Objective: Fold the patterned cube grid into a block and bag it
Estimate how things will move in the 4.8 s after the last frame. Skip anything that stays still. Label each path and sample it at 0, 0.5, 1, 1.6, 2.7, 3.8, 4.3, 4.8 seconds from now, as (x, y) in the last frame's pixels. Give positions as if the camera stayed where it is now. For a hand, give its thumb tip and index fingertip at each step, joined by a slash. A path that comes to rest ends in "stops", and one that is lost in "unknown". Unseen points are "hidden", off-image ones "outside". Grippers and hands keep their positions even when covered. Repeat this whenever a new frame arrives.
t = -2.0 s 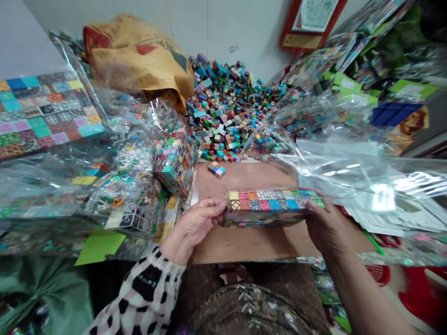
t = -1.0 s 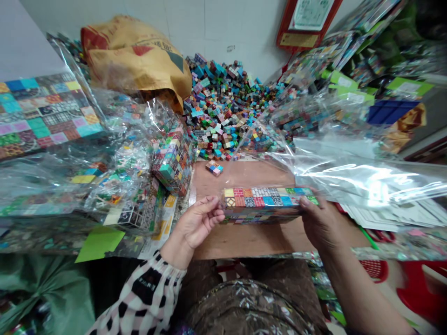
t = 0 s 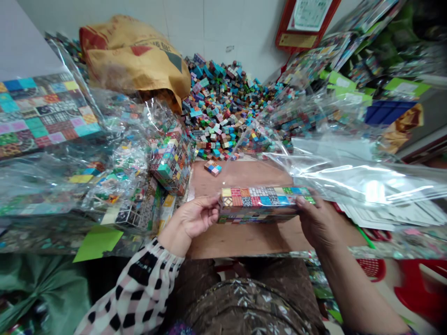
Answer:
clear plastic bag: (307, 169) (306, 169) (304, 170) (299, 169) (286, 171) (281, 171) (267, 173) (260, 173)
right hand: (294, 197)/(297, 187) (293, 198)/(295, 188) (293, 198)/(294, 190) (293, 199)/(295, 188) (299, 200)/(293, 201) (299, 202)/(291, 207) (290, 205)/(292, 212) (286, 206)/(291, 215)

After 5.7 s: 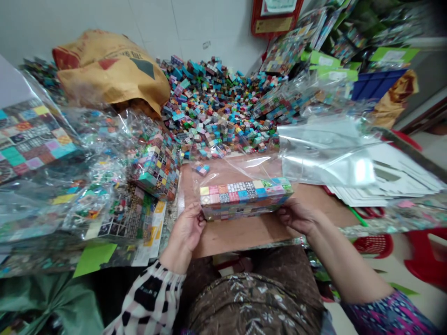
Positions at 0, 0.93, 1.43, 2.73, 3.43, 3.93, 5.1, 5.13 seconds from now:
clear plastic bag: (241, 172) (240, 177) (238, 178) (238, 182) (236, 183) (236, 184) (238, 188) (238, 188)
right hand: (275, 204)/(280, 200) (273, 200)/(277, 202) (270, 199)/(277, 202) (268, 189)/(266, 190) (266, 195)/(268, 200) (274, 205)/(279, 204) (281, 208)/(284, 207) (281, 208)/(284, 206)

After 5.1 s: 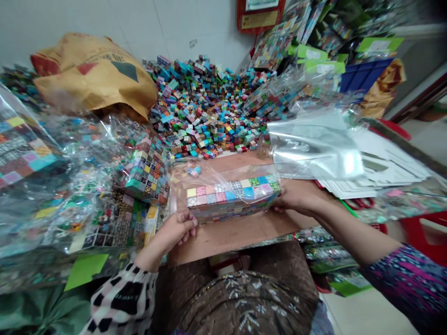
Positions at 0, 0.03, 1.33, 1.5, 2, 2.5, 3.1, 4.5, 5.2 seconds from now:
left hand: (198, 222)/(194, 226) (197, 222)/(195, 226) (198, 222)/(195, 231) (195, 223)/(195, 232) (195, 223)/(197, 226) (192, 207)/(175, 179) (191, 178)/(191, 169) (174, 171)/(172, 172) (210, 206)/(198, 191)
right hand: (271, 206)/(275, 205) (271, 206)/(274, 205) (262, 201)/(267, 205) (261, 201)/(268, 206) unknown

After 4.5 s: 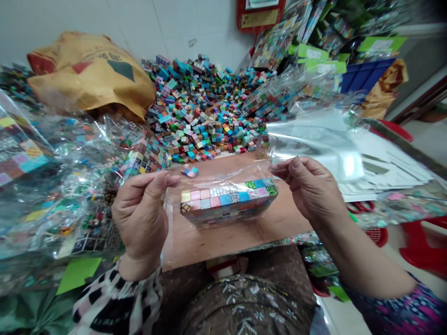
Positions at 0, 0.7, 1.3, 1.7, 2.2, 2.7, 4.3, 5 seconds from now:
left hand: (164, 176)/(162, 177) (205, 210)/(193, 194) (211, 214)/(196, 197) (214, 214)/(204, 206) (212, 214)/(208, 212) (211, 215)/(207, 206) (193, 218)/(185, 187) (208, 210)/(193, 193)
right hand: (291, 160)/(283, 167) (249, 201)/(258, 174) (243, 209)/(248, 192) (242, 212)/(245, 200) (242, 214)/(245, 198) (243, 216)/(245, 198) (299, 177)/(262, 164) (255, 208)/(253, 186)

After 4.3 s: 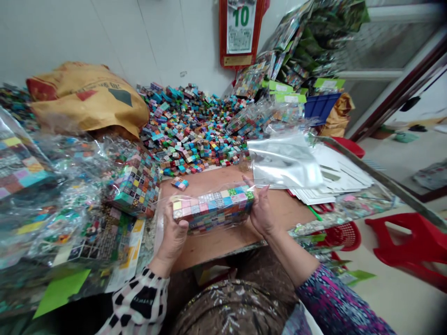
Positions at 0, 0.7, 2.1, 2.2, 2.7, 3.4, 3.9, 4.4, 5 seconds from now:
left hand: (184, 221)/(177, 197) (198, 216)/(184, 202) (203, 221)/(200, 214) (203, 226)/(199, 214) (200, 227)/(191, 210) (197, 215)/(188, 205) stops
right hand: (268, 184)/(242, 175) (237, 211)/(236, 194) (233, 217)/(231, 205) (233, 220)/(231, 206) (239, 228)/(232, 204) (242, 195)/(240, 195) (250, 183)/(245, 189) (246, 174)/(246, 179) (252, 184)/(256, 188)

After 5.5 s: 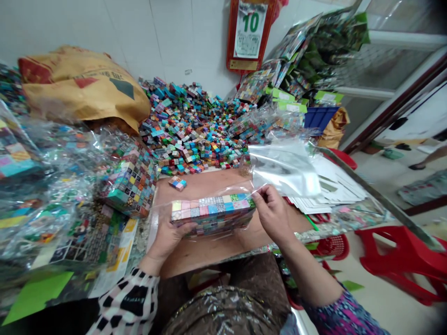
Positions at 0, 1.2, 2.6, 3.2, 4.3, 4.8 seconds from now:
right hand: (253, 191)/(255, 197) (234, 179)/(241, 188) (212, 181)/(222, 184) (232, 179)/(251, 180) (214, 185)/(218, 189) (221, 202)/(220, 203)

